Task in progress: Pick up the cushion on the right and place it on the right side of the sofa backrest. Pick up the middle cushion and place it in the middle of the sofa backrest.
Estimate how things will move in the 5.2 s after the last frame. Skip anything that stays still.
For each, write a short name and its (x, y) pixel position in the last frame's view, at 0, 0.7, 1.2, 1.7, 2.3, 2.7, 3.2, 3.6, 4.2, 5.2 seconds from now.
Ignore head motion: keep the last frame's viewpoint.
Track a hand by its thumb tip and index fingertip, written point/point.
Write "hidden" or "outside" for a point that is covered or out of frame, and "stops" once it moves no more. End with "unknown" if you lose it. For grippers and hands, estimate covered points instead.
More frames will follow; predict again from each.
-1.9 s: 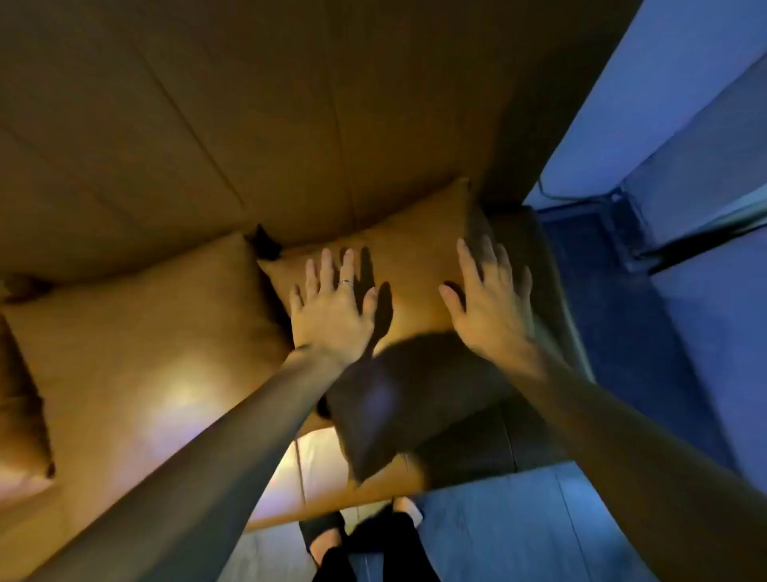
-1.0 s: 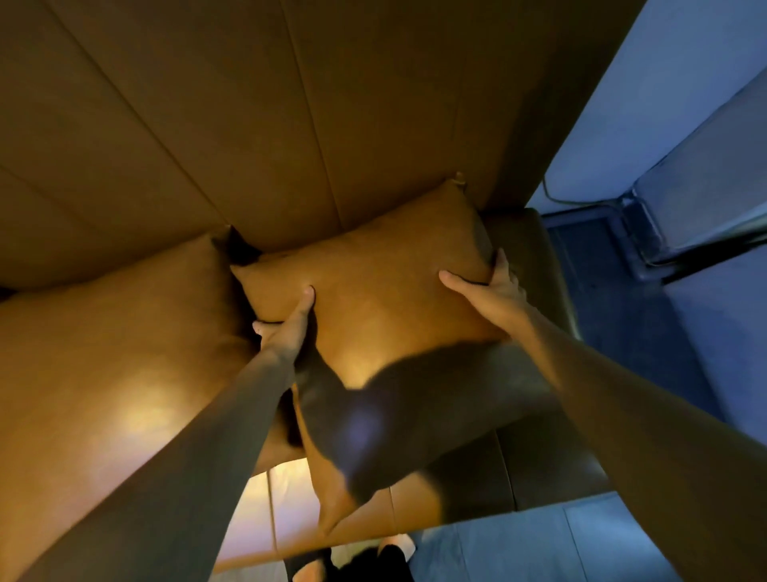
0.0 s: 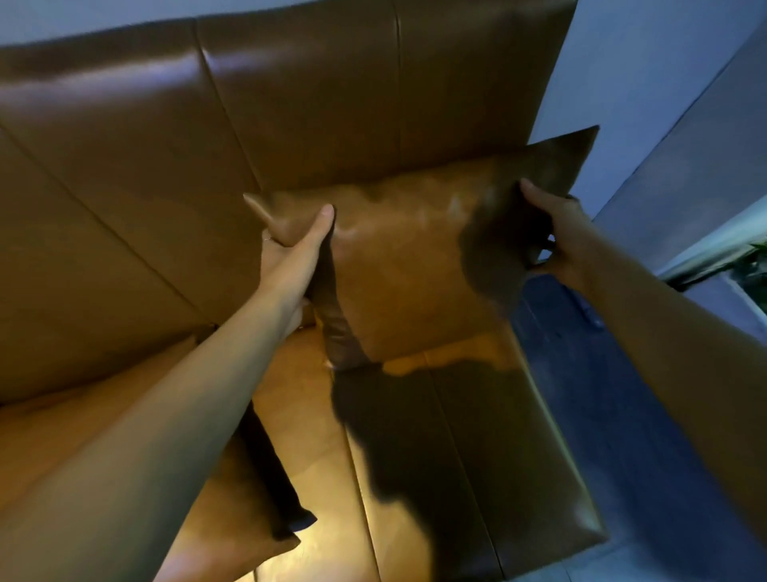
brown leather cushion: (419, 254) (418, 262) (434, 259) stops
brown leather cushion: (120, 426) (120, 426) (120, 426) (120, 426) (46, 534) (52, 473) (34, 370) (64, 358) (91, 352) (145, 331)
left hand: (327, 205)/(292, 221) (317, 215)/(285, 235) (110, 302)/(91, 300) outside outside outside outside outside outside outside
right hand: (517, 181)/(534, 189) (497, 193)/(551, 187) (229, 300)/(265, 236) (79, 452)/(132, 401) (146, 406)/(220, 387) (123, 370)/(245, 362) (125, 301)/(223, 287) (130, 286)/(221, 271) (142, 284)/(224, 270) outside

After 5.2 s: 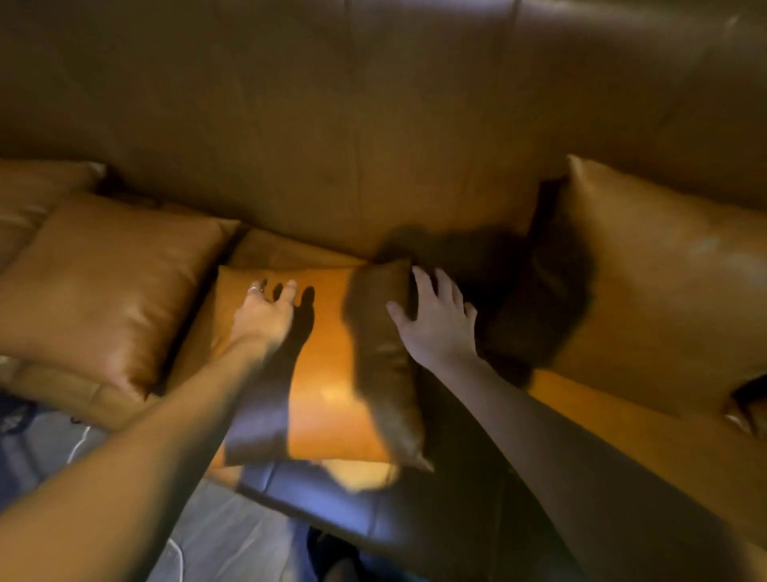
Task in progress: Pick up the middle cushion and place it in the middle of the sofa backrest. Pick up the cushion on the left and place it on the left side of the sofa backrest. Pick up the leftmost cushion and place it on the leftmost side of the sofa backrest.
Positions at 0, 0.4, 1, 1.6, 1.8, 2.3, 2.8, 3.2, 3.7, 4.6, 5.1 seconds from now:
brown leather cushion: (321, 366) (328, 374) (331, 346) (373, 219) (372, 230) (373, 231) (370, 231) (363, 227) (281, 186) stops
brown leather cushion: (108, 288) (108, 288) (108, 288) (108, 288) (108, 288) (108, 288) (108, 288) (108, 288) (108, 288) (125, 293) (134, 238)
left hand: (287, 280)/(260, 280) (261, 292)/(226, 297) (260, 238)/(231, 260) (287, 121)/(255, 143) (300, 133)/(275, 159) (311, 136)/(286, 163) (309, 158)/(281, 170) (269, 179)/(268, 189) (46, 209)/(57, 222) (49, 232)/(34, 245) (32, 168)/(40, 203)
right hand: (387, 300)/(414, 267) (375, 287)/(395, 296) (386, 269)/(416, 280) (449, 169)/(496, 180) (445, 178)/(490, 195) (441, 174)/(490, 197) (442, 190)/(491, 208) (398, 200)/(433, 173) (153, 235)/(201, 203) (154, 245)/(206, 251) (140, 191)/(206, 204)

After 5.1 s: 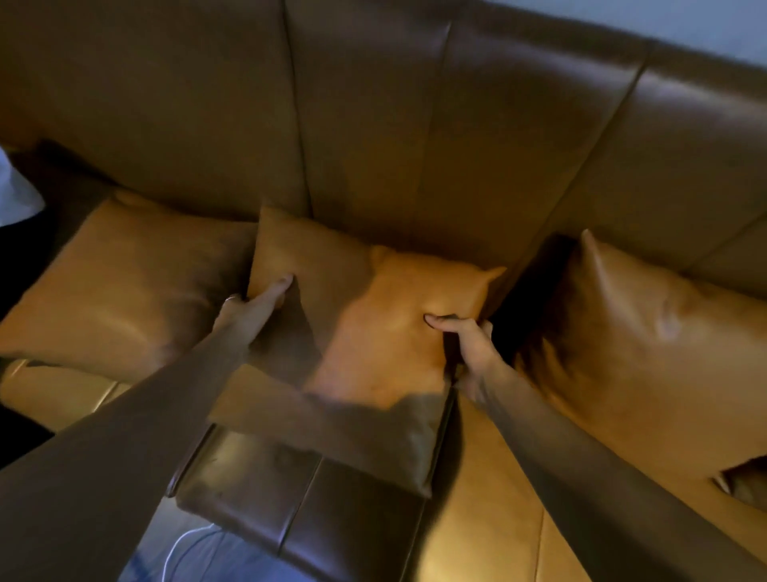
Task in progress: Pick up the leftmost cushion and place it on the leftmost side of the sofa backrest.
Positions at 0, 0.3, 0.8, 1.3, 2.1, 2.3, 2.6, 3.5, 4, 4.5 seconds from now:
brown leather cushion: (354, 342) (392, 269) (393, 265) (388, 263) (403, 260) stops
brown leather cushion: (132, 288) (132, 288) (132, 288) (132, 288) (132, 288) (132, 288) (132, 288) (153, 296) (139, 224) (160, 167)
left hand: (287, 274)/(262, 301) (310, 197)/(284, 228) (335, 188)/(297, 222) (333, 190)/(294, 222) (205, 203)/(187, 216) (120, 196)/(107, 210) (70, 205)/(56, 218) (104, 224)/(78, 241) (59, 144)/(72, 185) (87, 96)/(87, 138)
right hand: (420, 315)/(458, 318) (472, 271)/(523, 263) (466, 257)/(509, 248) (454, 247)/(502, 249) (357, 248)/(407, 209) (268, 243)/(318, 207) (175, 240)/(233, 223) (202, 248)/(254, 272) (169, 212)/(224, 220) (206, 190)/(261, 171)

